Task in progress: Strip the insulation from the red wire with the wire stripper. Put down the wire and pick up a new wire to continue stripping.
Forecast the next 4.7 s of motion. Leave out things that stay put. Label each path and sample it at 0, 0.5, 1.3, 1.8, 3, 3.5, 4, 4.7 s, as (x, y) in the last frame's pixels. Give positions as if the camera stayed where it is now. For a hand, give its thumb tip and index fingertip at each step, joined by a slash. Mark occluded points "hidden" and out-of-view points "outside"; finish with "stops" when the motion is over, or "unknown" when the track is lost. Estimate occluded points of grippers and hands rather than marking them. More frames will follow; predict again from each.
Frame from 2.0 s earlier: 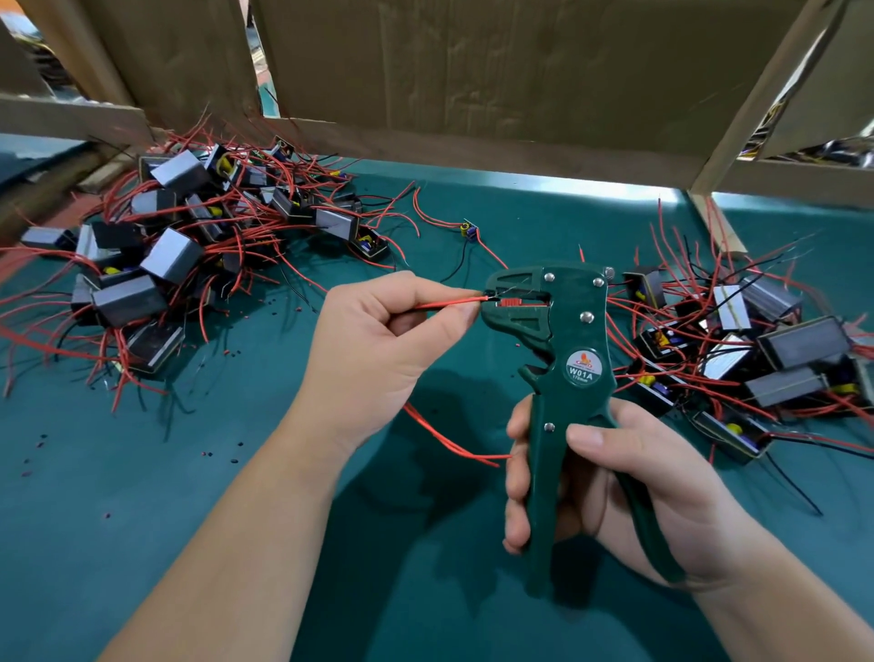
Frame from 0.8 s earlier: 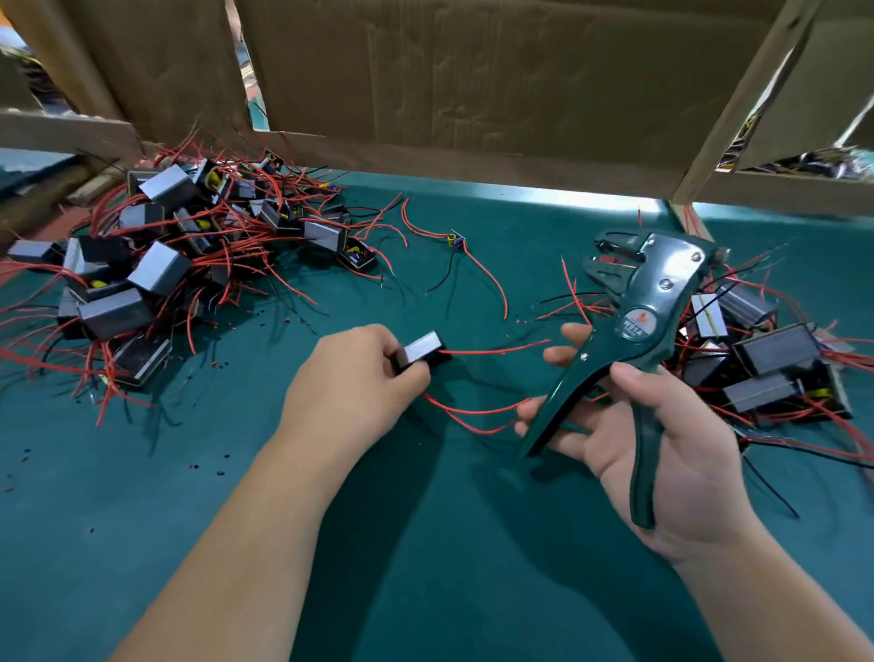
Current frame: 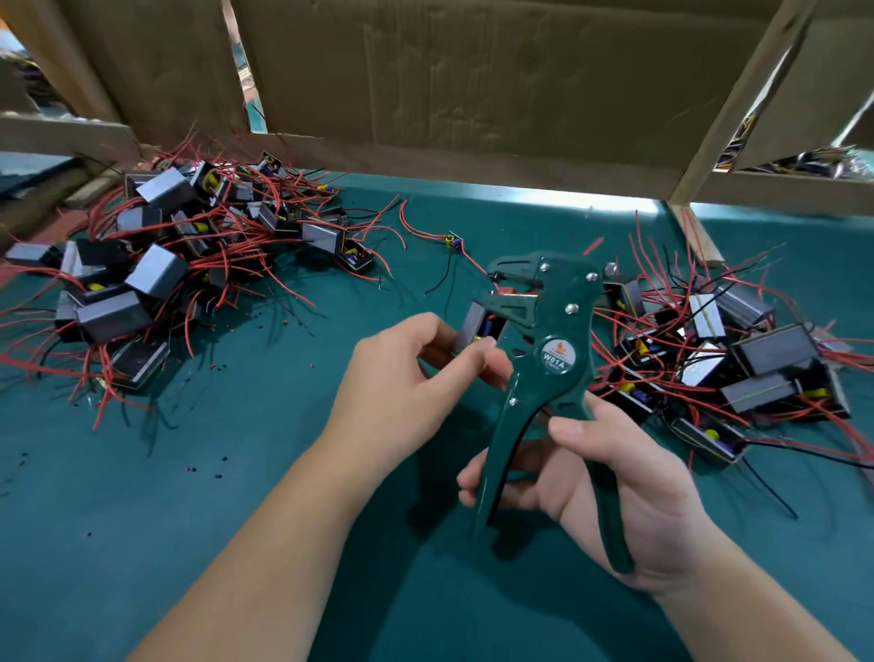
green wire stripper: (550, 374) (660, 336) (643, 339) (625, 344) (601, 352) (600, 353) (631, 338) (571, 364)
grey module with red and black wires: hidden hidden hidden (381, 337) (353, 277) (354, 305) (392, 349) (439, 404)
left hand: (493, 338)/(467, 363) (327, 322)/(297, 282) (410, 300)/(441, 285) (405, 341)/(401, 295) (319, 248)/(345, 263) (405, 290)/(377, 274) (453, 466)/(564, 395) (409, 294)/(433, 309)
right hand: (546, 438)/(469, 367) (629, 367)/(616, 322) (645, 380)/(600, 346) (638, 381)/(551, 323) (623, 392)/(522, 342) (622, 390)/(515, 346) (669, 364)/(541, 321) (603, 401)/(484, 360)

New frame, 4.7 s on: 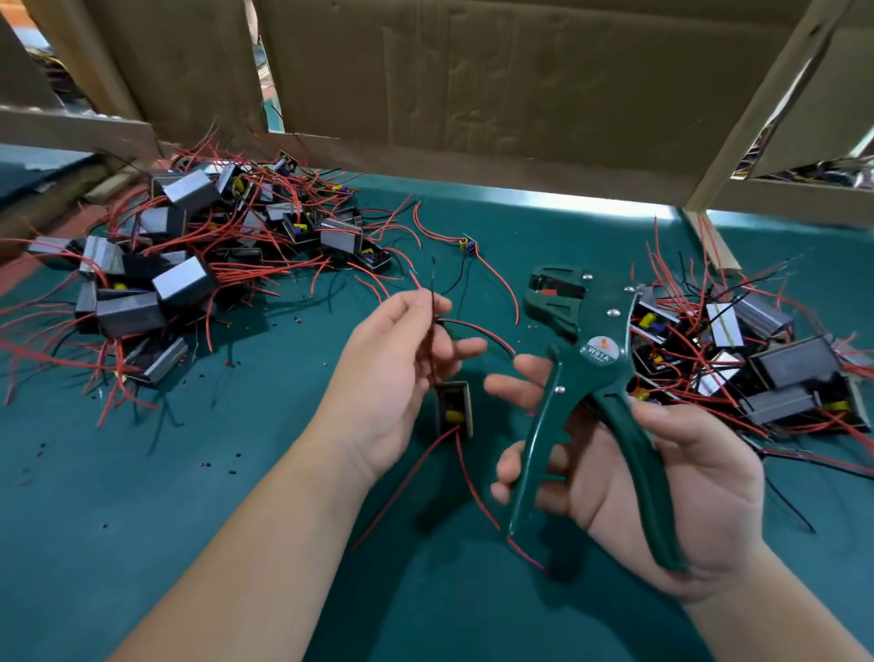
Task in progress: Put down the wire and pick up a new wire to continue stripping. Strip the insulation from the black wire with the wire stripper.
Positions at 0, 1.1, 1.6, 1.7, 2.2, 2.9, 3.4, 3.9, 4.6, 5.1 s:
green wire stripper: (591, 370) (573, 409) (573, 408) (573, 408) (574, 407) (554, 404) (555, 411) (562, 411) (628, 365) (564, 388)
grey module with red and black wires: (453, 407) (387, 433) (389, 437) (390, 438) (392, 441) (379, 421) hidden hidden (423, 386) (496, 379)
left hand: (425, 295)/(450, 311) (458, 330)/(445, 370) unknown
right hand: (626, 408)/(500, 363) (595, 439)/(478, 432) unknown

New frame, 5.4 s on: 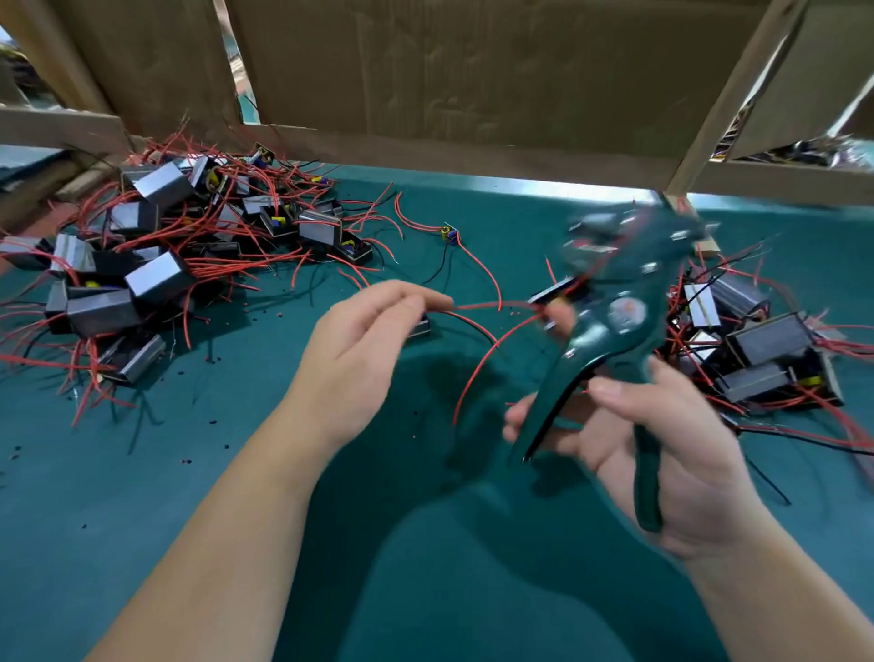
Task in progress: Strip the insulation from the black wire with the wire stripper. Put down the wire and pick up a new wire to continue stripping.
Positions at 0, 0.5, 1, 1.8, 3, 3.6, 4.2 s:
green wire stripper: (617, 336) (694, 317) (630, 329) (631, 336) (602, 341) (549, 367) (546, 380)
grey module with red and black wires: (557, 293) (620, 290) hidden hidden hidden hidden hidden
grey module with red and black wires: (419, 328) (407, 321) (444, 301) (505, 457) (440, 414) hidden hidden
left hand: (421, 307)/(451, 306) (392, 322)/(387, 285) (453, 332)/(433, 292) (342, 281)/(325, 250) (498, 352)/(497, 370) (443, 296)/(457, 313) (444, 294)/(454, 313)
right hand: (577, 411)/(543, 339) (630, 361)/(618, 289) (627, 389)/(537, 323) (604, 357)/(505, 352) (620, 392)/(500, 342) (557, 413)/(470, 380) (529, 446)/(476, 410)

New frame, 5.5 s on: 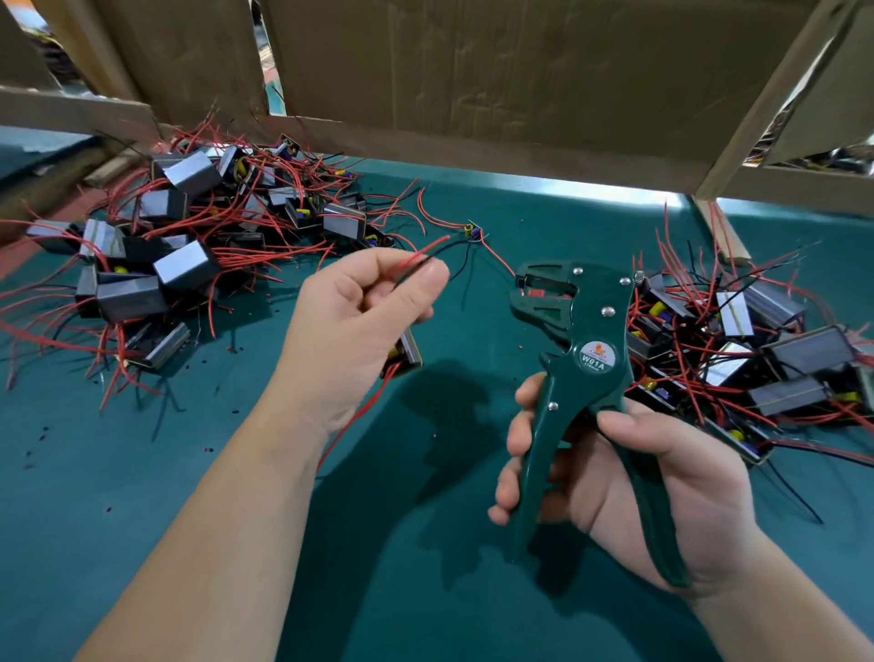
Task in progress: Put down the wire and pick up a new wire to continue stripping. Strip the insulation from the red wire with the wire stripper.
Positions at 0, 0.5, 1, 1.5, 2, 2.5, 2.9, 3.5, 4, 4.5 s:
green wire stripper: (589, 377) (591, 389) (585, 401) (586, 399) (598, 389) (546, 392) (727, 326) (673, 348) (647, 350) (640, 353)
grey module with red and black wires: (404, 352) (406, 380) (404, 389) (402, 392) (403, 396) (472, 357) hidden hidden hidden hidden
grey module with red and black wires: (186, 268) (186, 268) (186, 268) (186, 268) (186, 268) (186, 268) (186, 268) (187, 271) (350, 219) (440, 292)
left hand: (442, 268)/(448, 268) (474, 300)/(471, 299) (478, 316)/(478, 311) (471, 316)/(482, 311) (483, 319)/(479, 305) (451, 292)/(463, 286) (391, 251)/(417, 237) (271, 313)/(227, 257) (369, 261)/(395, 247) (442, 341)/(463, 256)
right hand: (591, 428)/(508, 395) (594, 431)/(507, 404) (612, 409)/(513, 425) (598, 418)/(510, 435) (609, 393)/(539, 445) (565, 411)/(457, 416) (677, 342)/(648, 315) (694, 379)/(618, 318) (679, 391)/(606, 336) (671, 405)/(539, 348)

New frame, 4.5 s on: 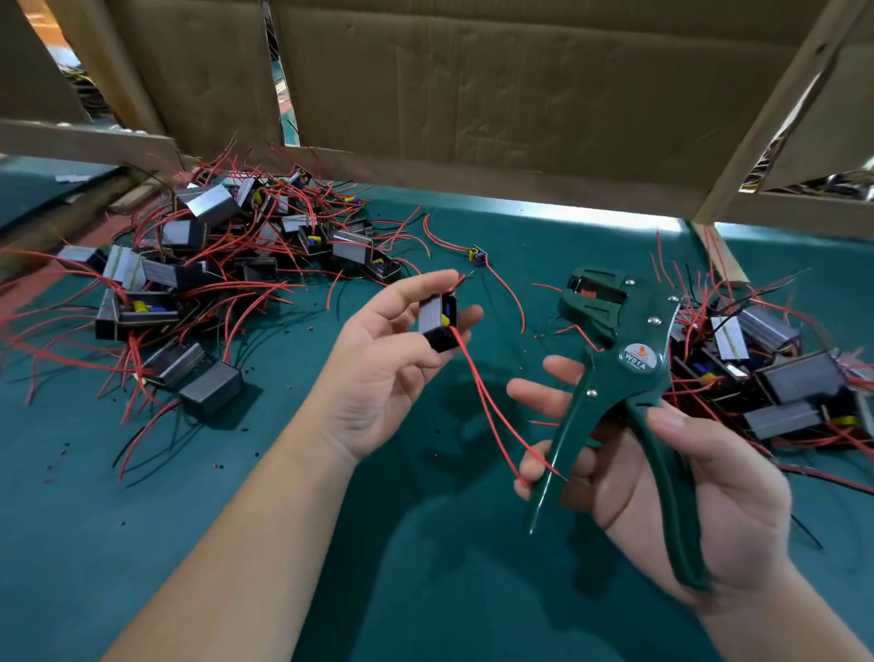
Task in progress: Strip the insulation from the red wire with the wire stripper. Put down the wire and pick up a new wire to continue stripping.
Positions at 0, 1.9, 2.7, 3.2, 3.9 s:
green wire stripper: (628, 378) (611, 382) (589, 390) (572, 404) (577, 415)
left hand: (443, 364)/(463, 283) (521, 385)/(525, 377) (475, 337)/(483, 348) (474, 317)/(475, 324) (487, 324)/(496, 329)
right hand: (653, 429)/(535, 371) (634, 435)/(548, 366) (576, 477)/(513, 385) (535, 422)/(528, 404) (555, 474)/(507, 443)

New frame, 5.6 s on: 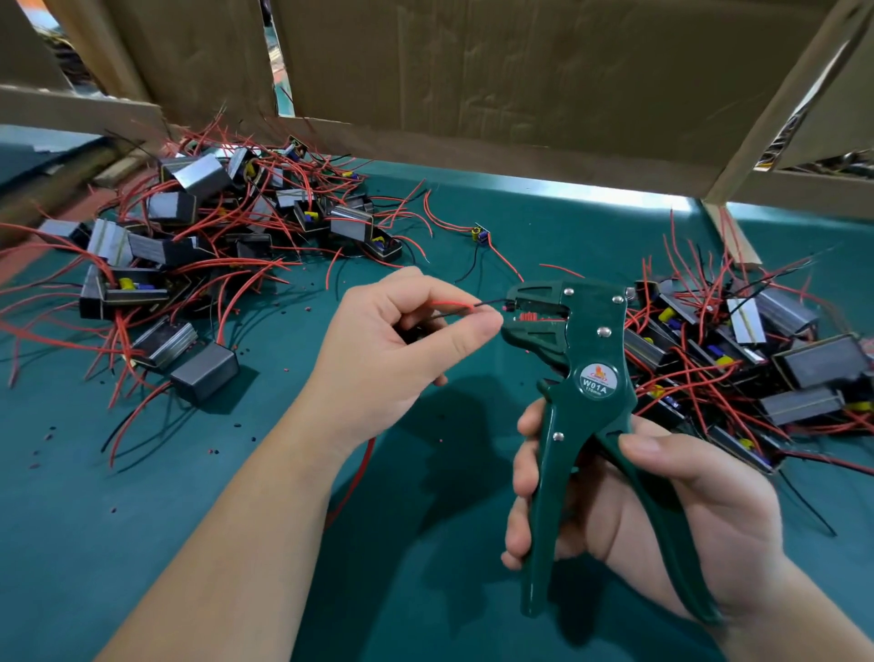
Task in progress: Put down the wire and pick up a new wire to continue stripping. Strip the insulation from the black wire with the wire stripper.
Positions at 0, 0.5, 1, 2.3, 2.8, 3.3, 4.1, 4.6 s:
green wire stripper: hidden hidden hidden (618, 388) hidden hidden (625, 395) (572, 389)

